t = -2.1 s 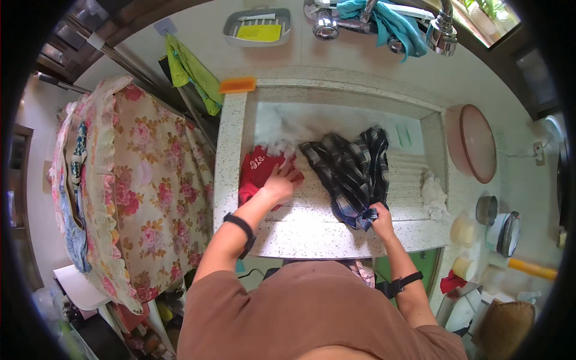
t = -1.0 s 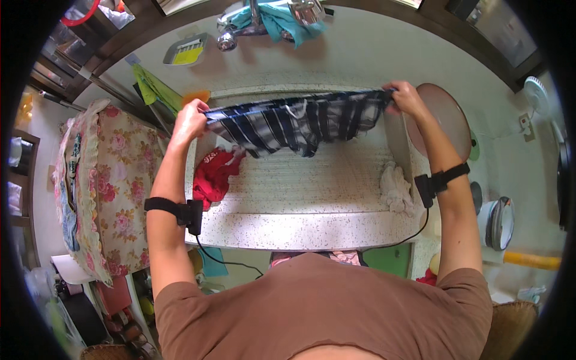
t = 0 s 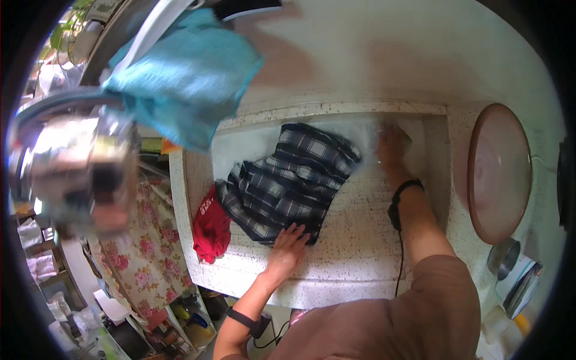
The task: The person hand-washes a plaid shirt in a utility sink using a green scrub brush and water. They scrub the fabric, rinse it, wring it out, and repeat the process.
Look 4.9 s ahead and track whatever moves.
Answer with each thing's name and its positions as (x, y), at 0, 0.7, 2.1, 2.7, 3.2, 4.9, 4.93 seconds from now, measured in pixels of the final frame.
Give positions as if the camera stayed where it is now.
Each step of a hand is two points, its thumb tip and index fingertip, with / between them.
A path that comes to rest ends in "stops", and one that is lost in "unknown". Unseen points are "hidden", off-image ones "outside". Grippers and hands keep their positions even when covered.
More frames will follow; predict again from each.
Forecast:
dark plaid garment: (288, 186) (280, 175) (286, 172) (283, 189) (283, 191) (277, 205) (276, 203)
green scrub brush: hidden (377, 139) (344, 179) (325, 176) hidden (367, 169) (366, 181)
left hand: (305, 251)/(308, 232) (323, 195)/(321, 180) (328, 211)/(330, 205) (318, 269)/(316, 242) (313, 271)/(313, 245) (289, 271)/(294, 261) (292, 269)/(296, 260)
right hand: (381, 143)/(381, 127) (373, 155)/(374, 136) (331, 192)/(334, 175) (312, 197)/(311, 183) (320, 190)/(319, 177) (349, 164)/(353, 160) (347, 172)/(352, 164)

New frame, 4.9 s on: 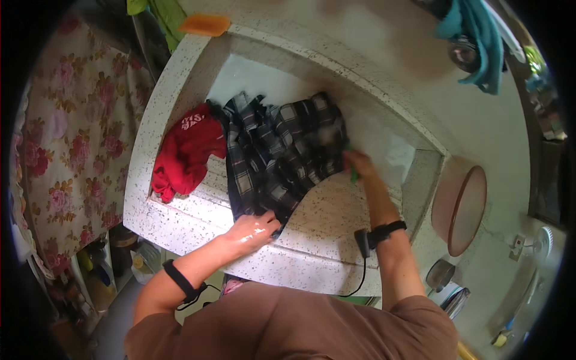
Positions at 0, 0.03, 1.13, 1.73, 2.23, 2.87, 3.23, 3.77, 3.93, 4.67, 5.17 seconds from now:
dark plaid garment: (279, 157) (279, 155) (284, 145) (280, 148) (278, 159) (270, 160) (275, 154) (303, 164) (366, 137) (290, 135) (276, 149)
green scrub brush: (352, 164) (347, 174) (275, 188) (274, 202) (273, 215) hidden hidden hidden (451, 172) (326, 171) (305, 179)
left hand: (266, 237)/(275, 227) (271, 236)/(277, 227) (272, 258)/(273, 229) (286, 234)/(284, 214) (260, 236)/(270, 221) (254, 239)/(267, 224) (255, 218)/(262, 203) (275, 168)/(272, 168) (323, 81)/(324, 81) (278, 204)/(291, 193) (258, 254)/(259, 228)
right hand: (344, 152)/(343, 150) (340, 158)/(341, 154) (271, 188)/(273, 170) (305, 146)/(309, 137) (274, 213)/(269, 193) (295, 145)/(302, 133) (302, 161)/(301, 150) (394, 186)/(392, 185) (440, 176)/(442, 178) (320, 178)/(327, 162) (321, 170)/(323, 157)

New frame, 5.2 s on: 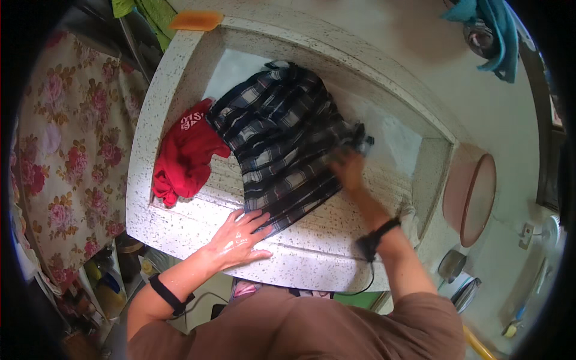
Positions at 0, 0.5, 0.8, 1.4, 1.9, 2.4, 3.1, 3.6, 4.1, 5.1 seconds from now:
dark plaid garment: (281, 144) (282, 143) (284, 138) (288, 141) (280, 145) (273, 144) (276, 145) (276, 141) (288, 151) (284, 155)
green scrub brush: (313, 174) (291, 184) (278, 190) (265, 205) (253, 219) (269, 183) (403, 150) (318, 161) (356, 142) (320, 148)
left hand: (268, 255)/(268, 228) (267, 260)/(271, 228) (260, 258)/(263, 227) (286, 236)/(271, 226) (228, 232)/(239, 223) (226, 232)/(237, 227) (223, 228)/(236, 226) (249, 220)/(264, 204) (247, 238)/(254, 228) (251, 203)/(266, 195)
right hand: (328, 163)/(329, 150) (341, 146)/(345, 140) (286, 186)/(285, 177) (358, 149)/(362, 145) (297, 188)/(297, 175) (287, 173)/(287, 163) (388, 150)/(395, 146) (317, 171)/(313, 155) (338, 152)/(340, 143) (317, 157)/(314, 144)

